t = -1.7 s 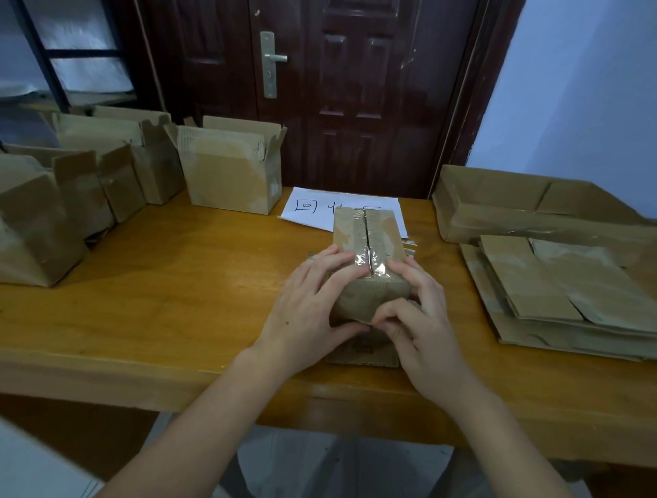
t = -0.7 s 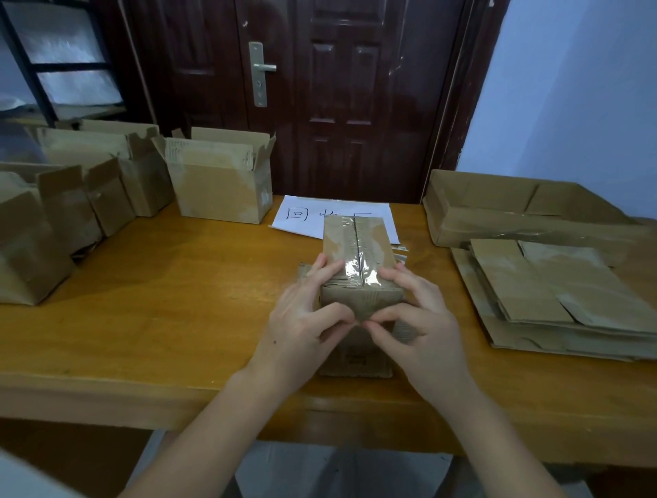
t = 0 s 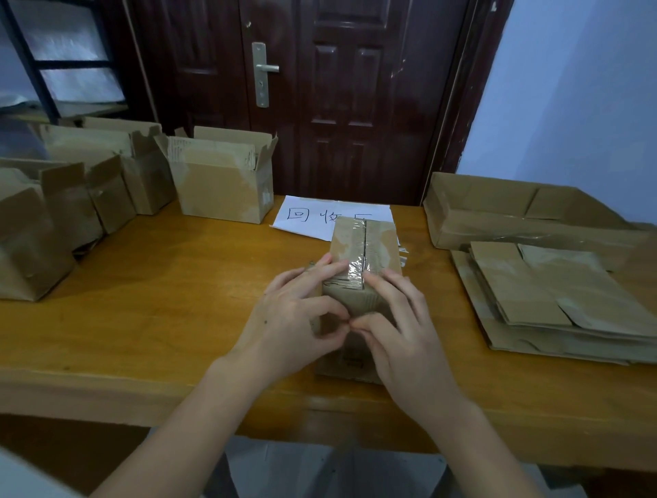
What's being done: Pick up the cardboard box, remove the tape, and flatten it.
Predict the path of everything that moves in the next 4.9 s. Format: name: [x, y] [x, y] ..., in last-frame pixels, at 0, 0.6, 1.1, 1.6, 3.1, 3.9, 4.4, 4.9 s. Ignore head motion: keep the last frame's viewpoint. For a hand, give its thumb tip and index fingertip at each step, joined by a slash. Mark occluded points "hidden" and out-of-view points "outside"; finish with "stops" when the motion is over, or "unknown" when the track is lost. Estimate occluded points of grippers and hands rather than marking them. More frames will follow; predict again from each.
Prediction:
small taped cardboard box: [361, 290] [365, 286] [363, 282] [362, 283] [345, 276] stops
strip of clear tape: [359, 272] [363, 266] [363, 262] [360, 261] [346, 246] [335, 243] [335, 244] [344, 232]
left hand: [349, 333]/[349, 324] [351, 304]/[350, 302] [365, 313]/[362, 281] [352, 286]/[354, 276] [337, 277]/[348, 249] [336, 267]/[340, 251] [341, 284]/[329, 260] [368, 277]/[344, 237]
right hand: [362, 321]/[358, 325] [364, 316]/[364, 292] [378, 288]/[367, 279] [364, 291]/[358, 271] [339, 279]/[347, 262] [328, 255]/[326, 240] [341, 241]/[339, 250] [346, 240]/[340, 236]

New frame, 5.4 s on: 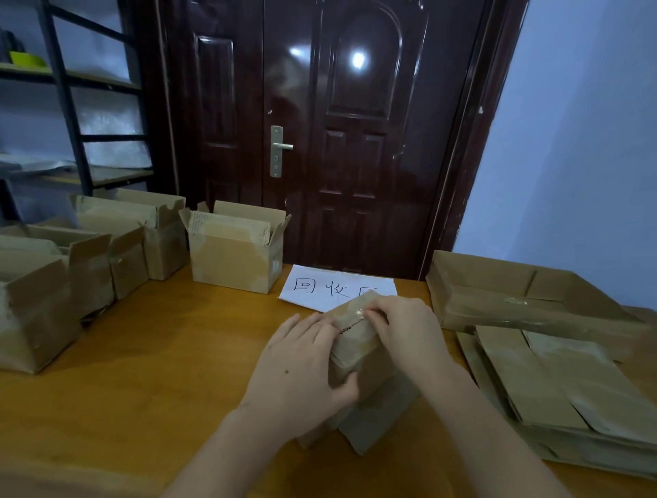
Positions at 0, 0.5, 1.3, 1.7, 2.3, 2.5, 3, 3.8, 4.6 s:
small taped cardboard box: [354, 359] [355, 367] [355, 363] [344, 365] [329, 366] [327, 365] [322, 358] stops
strip of clear tape: [363, 310] [372, 311] [383, 316] [380, 315] [384, 314] [383, 318] [382, 319] [391, 332] [462, 278]
left hand: [362, 374]/[344, 334] [373, 346]/[341, 326] [386, 360]/[358, 299] [368, 360]/[351, 302] [389, 354]/[361, 296] [388, 355]/[363, 297] [382, 353]/[363, 296] stops
right hand: [366, 305]/[364, 309] [355, 315]/[355, 299] [365, 311]/[367, 304] [393, 298]/[394, 307] [387, 312]/[386, 325] [389, 321]/[385, 322] [385, 323]/[386, 317] [380, 351]/[382, 343] [464, 280]/[467, 279]

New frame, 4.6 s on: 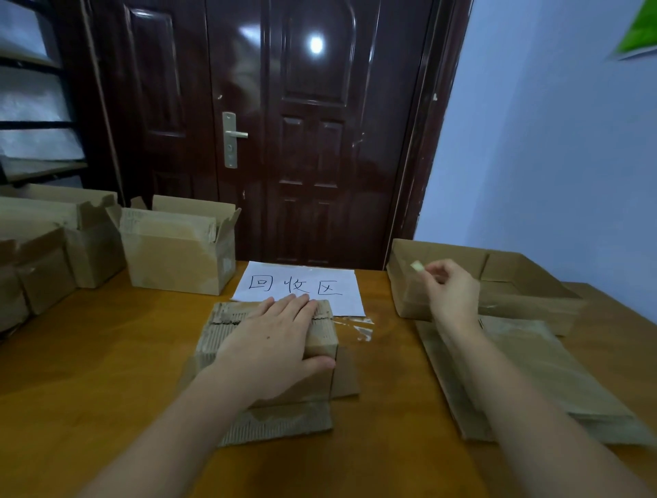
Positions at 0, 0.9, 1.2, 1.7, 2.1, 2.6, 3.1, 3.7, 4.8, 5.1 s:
small taped cardboard box: [272, 361] [278, 366] [290, 368] [299, 374] [301, 368] [299, 368] [297, 362] [293, 358] [294, 358] [302, 360]
left hand: [338, 358]/[319, 292] [333, 354]/[313, 306] [284, 364]/[266, 302] [275, 367]/[294, 336] [291, 363]/[291, 307] [295, 369]/[277, 291] [299, 358]/[303, 324] [246, 335]/[244, 302] [278, 314]/[275, 285] [279, 315]/[275, 286]
right hand: [420, 269]/[423, 268] [321, 345]/[306, 297] [332, 354]/[319, 297] [338, 361]/[321, 332] [329, 395]/[316, 366] [303, 384]/[314, 292] [296, 381]/[309, 296] [296, 380]/[308, 298] [302, 377]/[310, 330] [343, 360]/[353, 306]

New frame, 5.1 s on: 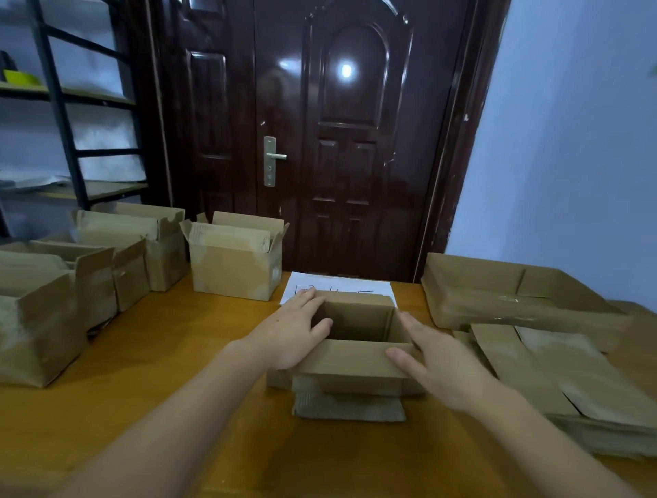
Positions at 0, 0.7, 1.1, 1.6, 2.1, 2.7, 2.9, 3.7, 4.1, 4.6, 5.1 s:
small taped cardboard box: [351, 357] [374, 380] [411, 398] [422, 376] [395, 384] [381, 412] [368, 403] [356, 378] [469, 347] [559, 372] [552, 379]
left hand: [329, 317]/[323, 292] [390, 386]/[382, 308] [443, 371]/[447, 330] [378, 332]/[366, 294] [357, 344]/[341, 301] [402, 439]/[351, 366] [365, 424]/[333, 355] [347, 392]/[314, 351] [451, 362]/[415, 321] [562, 386]/[506, 346] [556, 406]/[532, 364]
right hand: [393, 355]/[396, 311] [401, 289]/[419, 274] [429, 327]/[430, 296] [460, 323]/[459, 286] [412, 367]/[423, 313] [394, 401]/[394, 356] [401, 395]/[405, 360] [388, 389]/[410, 346] [505, 366]/[527, 323] [614, 384]/[619, 381] [557, 372]/[580, 361]

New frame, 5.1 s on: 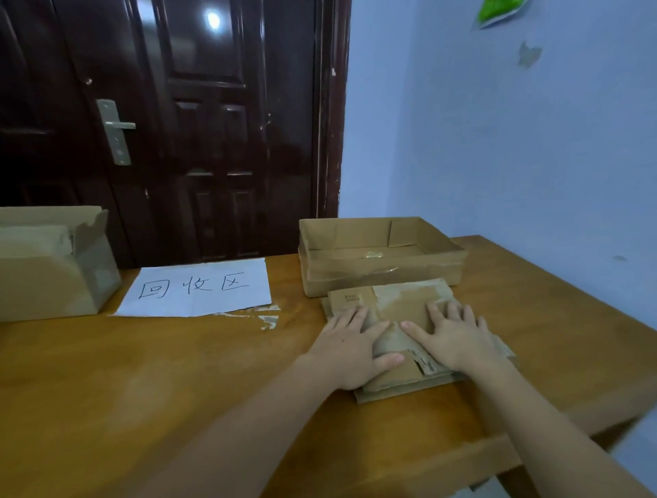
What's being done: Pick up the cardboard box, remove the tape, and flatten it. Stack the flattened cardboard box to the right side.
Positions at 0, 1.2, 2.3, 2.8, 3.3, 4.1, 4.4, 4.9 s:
small cardboard box with open flaps: outside outside outside outside [164, 347] [181, 345] [179, 345] [182, 334]
left hand: [402, 354]/[388, 316] [46, 361]/[39, 311] outside outside [124, 311]/[135, 289] [164, 366]/[153, 298] [162, 358]/[149, 292] [86, 367]/[59, 312]
right hand: [404, 320]/[429, 301] [67, 354]/[70, 305] outside outside [225, 335]/[212, 346] [196, 348]/[208, 284] [201, 337]/[209, 284] [230, 372]/[277, 276]

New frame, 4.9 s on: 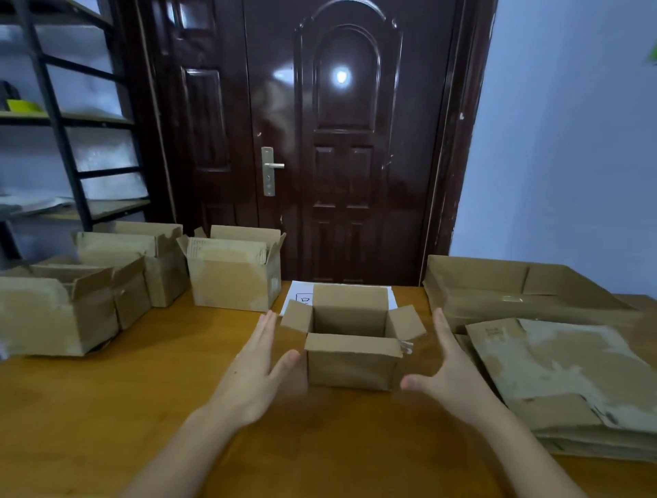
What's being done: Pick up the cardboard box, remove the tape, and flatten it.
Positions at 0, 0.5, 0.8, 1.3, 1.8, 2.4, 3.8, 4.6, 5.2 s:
small cardboard box with open flaps: [351, 341] [353, 331] [359, 313] [364, 328] [360, 375] [362, 373] stops
left hand: [299, 351]/[276, 306] [321, 373]/[306, 322] [325, 350]/[310, 312] [345, 353]/[312, 288] [349, 385]/[331, 331] [360, 387]/[351, 355] [379, 424]/[362, 355] [374, 405]/[361, 353] [371, 413]/[360, 353]
right hand: [392, 383]/[431, 306] [387, 385]/[388, 338] [395, 349]/[399, 313] [400, 332]/[402, 303] [394, 349]/[389, 351] [364, 404]/[362, 354] [373, 406]/[371, 352] [379, 405]/[372, 350] [375, 405]/[375, 345]

